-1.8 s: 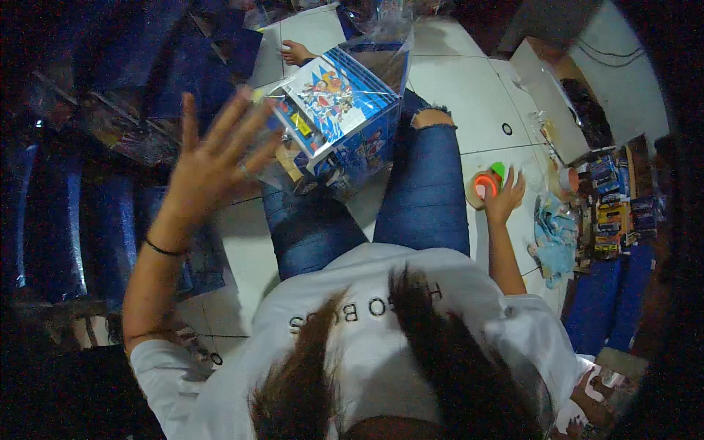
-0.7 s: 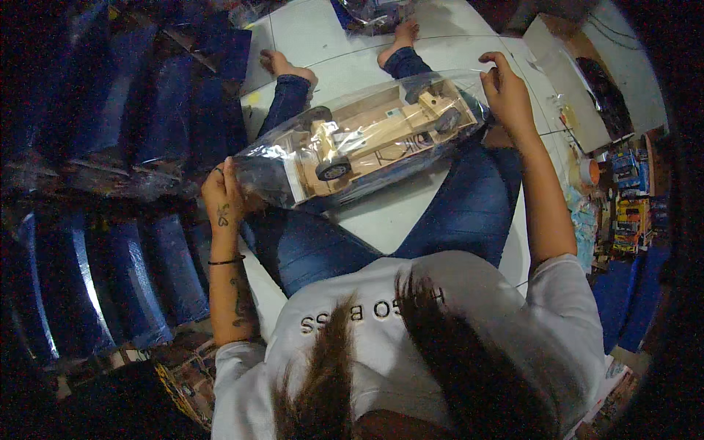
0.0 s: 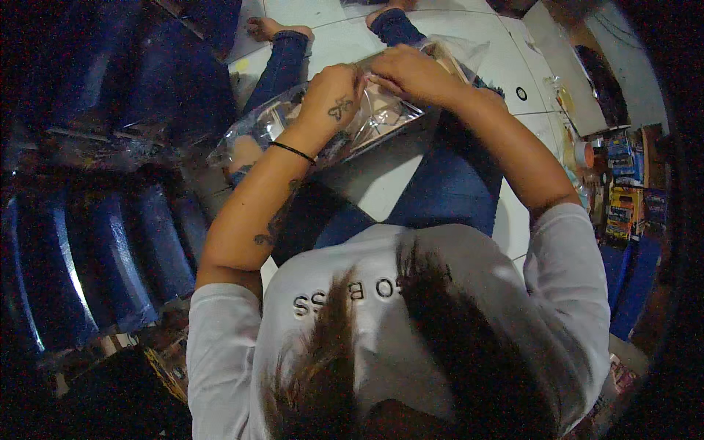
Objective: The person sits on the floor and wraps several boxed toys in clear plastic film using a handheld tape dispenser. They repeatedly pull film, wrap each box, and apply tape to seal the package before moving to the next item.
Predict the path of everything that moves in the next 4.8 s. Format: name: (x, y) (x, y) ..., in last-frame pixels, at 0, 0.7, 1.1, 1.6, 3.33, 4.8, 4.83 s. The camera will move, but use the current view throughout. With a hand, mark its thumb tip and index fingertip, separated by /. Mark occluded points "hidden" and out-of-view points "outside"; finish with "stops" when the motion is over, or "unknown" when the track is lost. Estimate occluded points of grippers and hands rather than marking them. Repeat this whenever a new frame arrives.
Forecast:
blue wooden toy truck in clear plastic: (368, 121) (367, 109) (359, 105) (361, 102) (362, 102) (360, 88) (356, 90)
green and orange tape dispenser: hidden (518, 144) (400, 21) (374, 22) (378, 47) (500, 124) (500, 124)
left hand: (367, 85)/(353, 76) (368, 86)/(356, 90) (369, 89)/(363, 91) (374, 87)/(372, 89) (373, 88)/(370, 88) (357, 39)/(359, 60) (345, 32)/(353, 53)
right hand: (374, 86)/(372, 75) (508, 150)/(514, 163) (410, 3)/outside (368, 12)/(372, 9) (372, 28)/(372, 12) (351, 130)/(395, 83) (373, 106)/(395, 78)

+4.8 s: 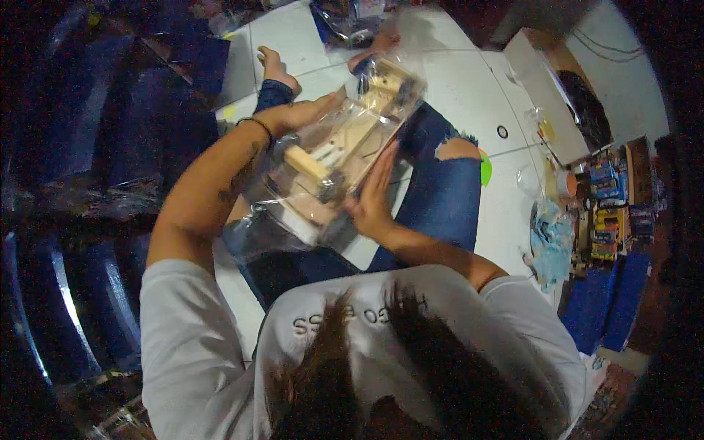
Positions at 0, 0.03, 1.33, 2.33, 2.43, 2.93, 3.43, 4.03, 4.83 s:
blue wooden toy truck in clear plastic: (343, 148) (339, 151) (358, 193) (367, 195) (367, 195) (357, 180) (346, 192) (365, 151) (359, 189)
green and orange tape dispenser: (485, 169) (485, 169) (485, 169) (301, 191) (240, 243) (390, 170) (456, 164) (456, 176) (456, 176)
left hand: (340, 95)/(342, 113) (329, 87)/(337, 107) (383, 285)/(394, 227) (384, 261)/(378, 185) (381, 262)/(374, 189) (378, 266)/(374, 197) (358, 285)/(310, 199) (393, 108)/(378, 90) (324, 178)/(268, 128)
right hand: (334, 194)/(377, 143) (355, 170)/(378, 136) (368, 212)/(350, 187) (407, 141)/(357, 75) (305, 207)/(261, 174) (485, 162)/(420, 141) (463, 177)/(454, 160) (473, 169)/(483, 151) (355, 72)/(381, 26)

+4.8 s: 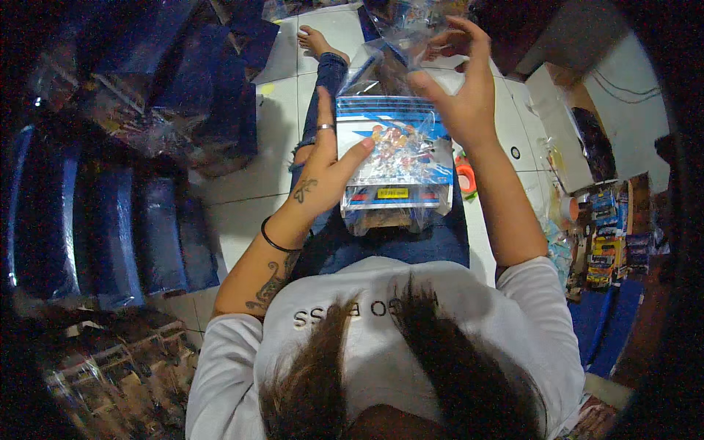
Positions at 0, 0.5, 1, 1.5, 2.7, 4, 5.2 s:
blue wooden toy truck in clear plastic: (394, 159) (393, 157) (394, 158) (399, 160) (385, 154) (344, 158) (323, 168)
green and orange tape dispenser: (465, 176) (467, 173) (469, 172) (428, 81) (486, 191) hidden (461, 193)
left hand: (368, 141)/(322, 94) (389, 218)/(384, 102) (384, 216)/(406, 159) (392, 218)/(412, 158) (375, 229)/(400, 173) (399, 219)/(417, 188) (289, 172)/(284, 159)
right hand: (415, 56)/(435, 29) (391, 207)/(393, 130) (468, 174)/(494, 173) (474, 78)/(480, 34) (494, 191)/(483, 180) (337, 105)/(348, 112) (331, 124)/(343, 115)

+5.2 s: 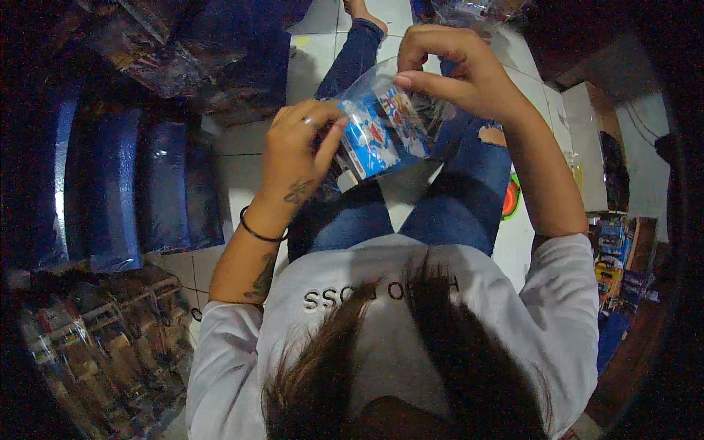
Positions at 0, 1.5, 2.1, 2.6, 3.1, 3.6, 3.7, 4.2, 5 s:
left hand: (336, 129)/(333, 113) (377, 79)/(369, 73) (374, 96)/(362, 85) (378, 94)/(374, 86) (373, 107)/(365, 97) (347, 122)/(336, 106) (375, 117)/(365, 101) (380, 114)/(371, 106) (377, 134)/(367, 118)
right hand: (403, 86)/(416, 79) (404, 87)/(398, 73) (408, 74)/(402, 61) (394, 95)/(391, 84) (420, 79)/(417, 68) (410, 113)/(409, 101) (410, 111)/(410, 100) (414, 109)/(413, 97) (407, 124)/(396, 109)

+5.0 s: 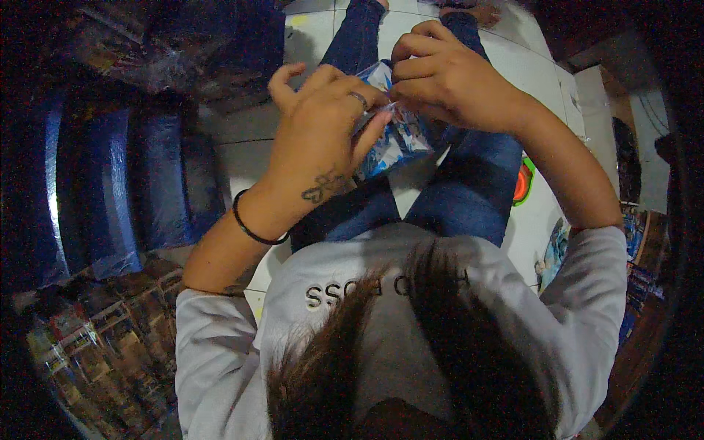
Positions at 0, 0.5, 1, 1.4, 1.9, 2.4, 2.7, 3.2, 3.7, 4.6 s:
blue wooden toy truck in clear plastic: (391, 130) (395, 130) (389, 120) (371, 131) (385, 134) (393, 125) (399, 129) (401, 132) (391, 115) (387, 107)
green and orange tape dispenser: (523, 181) (523, 181) (523, 181) (523, 181) (523, 181) (520, 174) (556, 153) (377, 95) (449, 179) (529, 166)
left hand: (380, 123)/(368, 105) (384, 107)/(373, 89) (375, 126)/(370, 117) (341, 151)/(340, 146) (352, 149)/(350, 136) (384, 176)/(384, 133) (393, 185)/(396, 145) (394, 181)/(404, 144) (387, 172)/(392, 133) (369, 195)/(384, 173)
right hand: (413, 110)/(400, 94) (418, 113)/(399, 96) (453, 88)/(452, 66) (401, 138)/(386, 112) (372, 178)/(360, 153) (514, 174)/(535, 182) (561, 151)/(555, 144) (353, 54)/(364, 37) (472, 207)/(468, 162) (534, 173)/(541, 172)

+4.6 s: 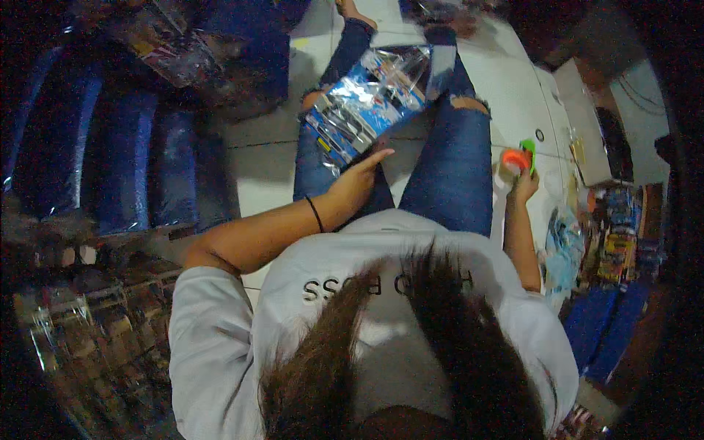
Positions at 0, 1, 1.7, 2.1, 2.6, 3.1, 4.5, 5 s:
blue wooden toy truck in clear plastic: (372, 101) (420, 85) (281, 195) (268, 187) (290, 196) (286, 178) stops
green and orange tape dispenser: (517, 161) (519, 166) hidden hidden (499, 161) (552, 180) stops
left hand: (363, 187)/(376, 168) (357, 30)/outside (236, 221)/(258, 222) (229, 232)/(237, 227) (298, 234)/(294, 227) (358, 234)/(352, 229) (444, 13)/outside outside
right hand: (522, 165)/(530, 165) (498, 118)/(482, 105) (329, 134)/(319, 152) (357, 182)/(353, 139) (485, 173)/(493, 178) (523, 226)/(541, 216) unknown

